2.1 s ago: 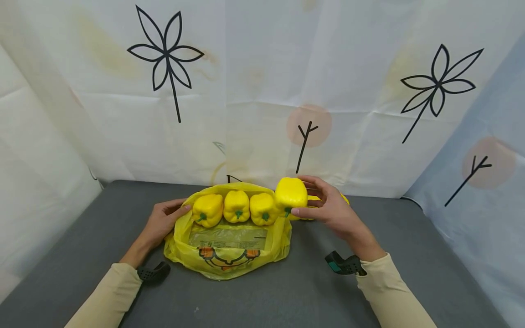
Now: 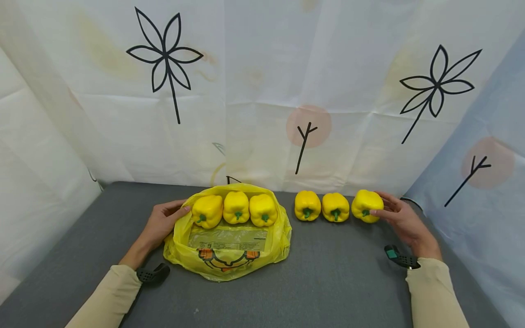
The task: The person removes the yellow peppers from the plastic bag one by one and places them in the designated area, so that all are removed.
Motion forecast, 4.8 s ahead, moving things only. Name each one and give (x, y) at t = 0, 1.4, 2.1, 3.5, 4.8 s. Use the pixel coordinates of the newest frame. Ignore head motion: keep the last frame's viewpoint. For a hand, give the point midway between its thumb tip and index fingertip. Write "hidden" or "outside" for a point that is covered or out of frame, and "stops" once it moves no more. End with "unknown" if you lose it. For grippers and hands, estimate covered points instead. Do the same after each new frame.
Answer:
right hand: (372, 200) (367, 202) (375, 189) (309, 191) (263, 196)

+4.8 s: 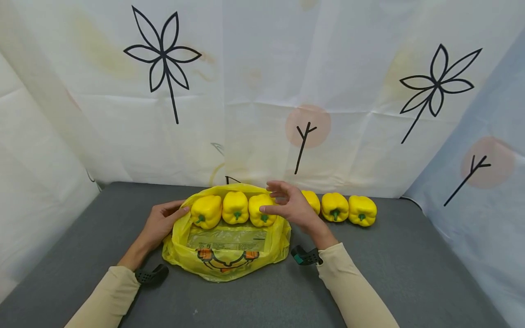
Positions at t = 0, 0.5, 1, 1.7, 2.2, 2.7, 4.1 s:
yellow bell pepper: (262, 210) (261, 210) (262, 211) (262, 208) (271, 198) (291, 203) (308, 236)
right hand: (262, 196) (263, 200) (260, 206) (261, 204) (269, 196) (290, 200) (308, 229)

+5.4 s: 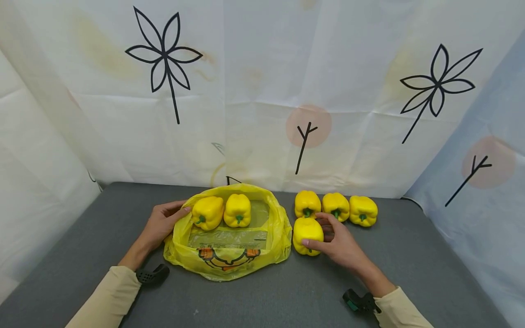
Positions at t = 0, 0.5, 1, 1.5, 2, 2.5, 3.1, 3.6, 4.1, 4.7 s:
right hand: (309, 227) (312, 223) (306, 209) (275, 194) (250, 189) (240, 196) (238, 202) (237, 204) (237, 207) (244, 205)

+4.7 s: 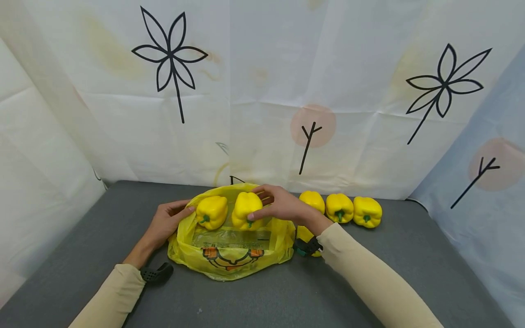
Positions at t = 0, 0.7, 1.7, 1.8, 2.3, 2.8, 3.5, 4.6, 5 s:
yellow bell pepper: (247, 210) (281, 210) (346, 220) (350, 220) (351, 232) (344, 239) stops
right hand: (248, 205) (284, 205) (352, 214) (355, 214) (355, 225) (347, 232) (345, 231) (347, 230) (349, 227)

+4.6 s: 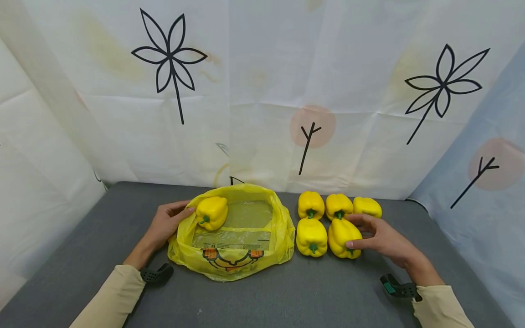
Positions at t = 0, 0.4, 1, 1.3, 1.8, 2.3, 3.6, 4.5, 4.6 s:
right hand: (346, 230) (349, 228) (351, 222) (350, 219) (337, 218) (309, 209) (246, 196) (225, 195) (222, 197)

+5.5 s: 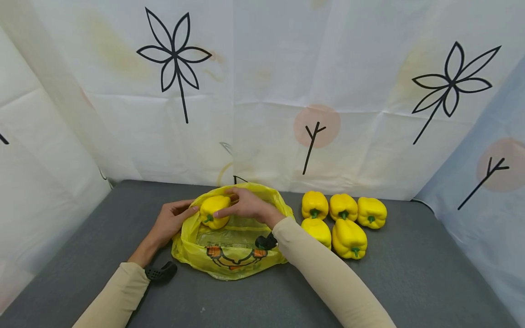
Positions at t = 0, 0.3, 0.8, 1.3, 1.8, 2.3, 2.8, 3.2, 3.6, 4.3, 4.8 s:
yellow bell pepper: (215, 211) (215, 212) (217, 211) (223, 205) (243, 205) (268, 203) (298, 206) (319, 210) (336, 211) (369, 207) (386, 217)
right hand: (217, 203) (216, 205) (218, 205) (226, 201) (247, 202) (274, 200) (304, 204) (326, 206) (344, 207) (377, 204) (394, 213)

